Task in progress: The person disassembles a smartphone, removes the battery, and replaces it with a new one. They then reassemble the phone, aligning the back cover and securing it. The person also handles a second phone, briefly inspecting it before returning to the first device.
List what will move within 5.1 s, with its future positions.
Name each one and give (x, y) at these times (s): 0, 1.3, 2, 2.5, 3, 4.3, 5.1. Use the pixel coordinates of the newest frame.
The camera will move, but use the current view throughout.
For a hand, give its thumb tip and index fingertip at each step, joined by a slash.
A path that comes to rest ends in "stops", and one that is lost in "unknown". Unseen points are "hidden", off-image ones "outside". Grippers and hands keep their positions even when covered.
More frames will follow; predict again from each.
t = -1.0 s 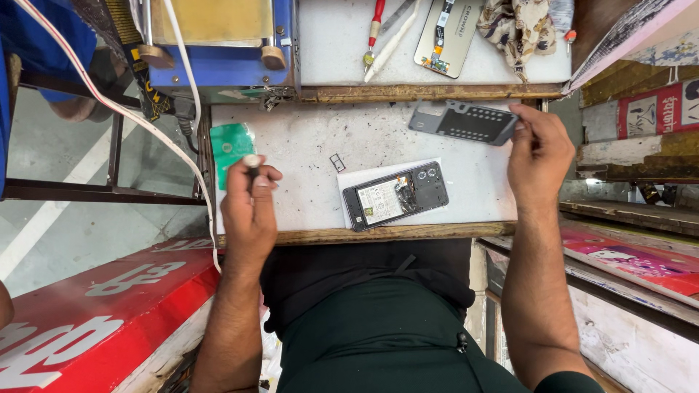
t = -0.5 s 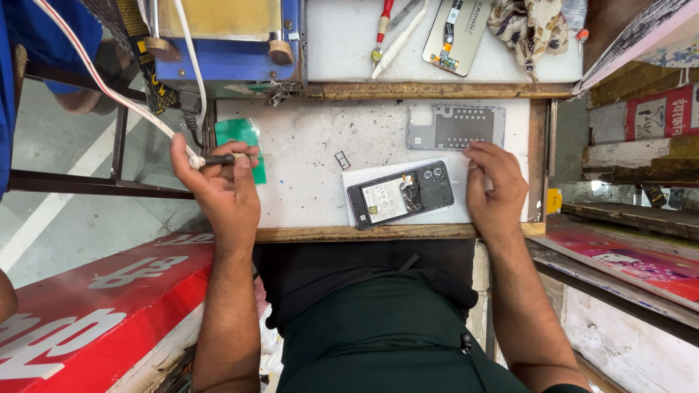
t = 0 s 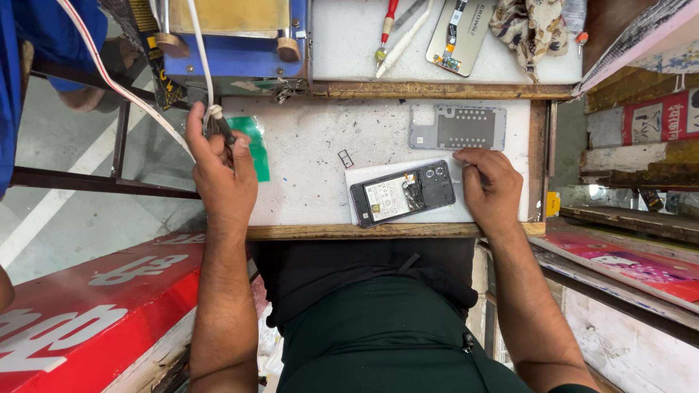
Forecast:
black screwdriver with white cap: (222, 128) (245, 116) (265, 116) (295, 164) (360, 227) (366, 222) (324, 201)
left hand: (238, 144)/(202, 114) (245, 126)/(235, 117) (258, 116)/(251, 108) (303, 166)/(296, 156) (370, 225)/(365, 198) (379, 233)/(359, 197) (334, 206)/(330, 181)
right hand: (470, 163)/(459, 155) (471, 165)/(460, 156) (484, 155)/(476, 149) (544, 155)/(545, 150) (426, 216)/(442, 178) (421, 233)/(427, 179) (431, 226)/(443, 174)

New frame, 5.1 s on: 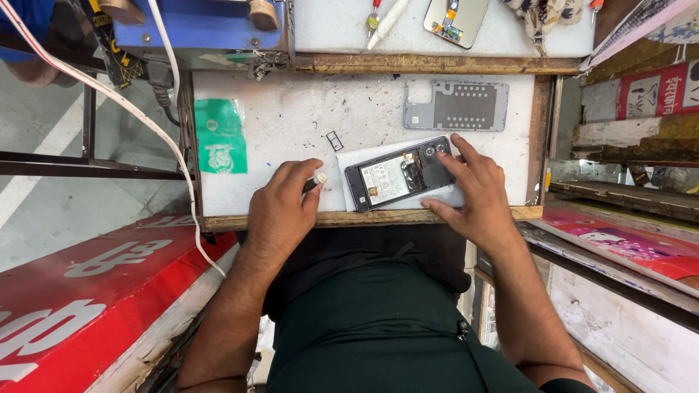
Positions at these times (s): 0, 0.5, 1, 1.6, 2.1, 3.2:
black screwdriver with white cap: (311, 183) (299, 177) (333, 178) (347, 186) (337, 183) (349, 181)
left hand: (322, 188)/(317, 162) (309, 181)/(296, 159) (347, 181)/(334, 158) (356, 190)/(355, 176) (352, 184)/(342, 171) (355, 192)/(350, 178)
right hand: (424, 208)/(438, 153) (394, 211)/(407, 170) (398, 203)/(374, 195) (382, 208)/(374, 183) (387, 197)/(380, 164) (359, 211)/(357, 188)

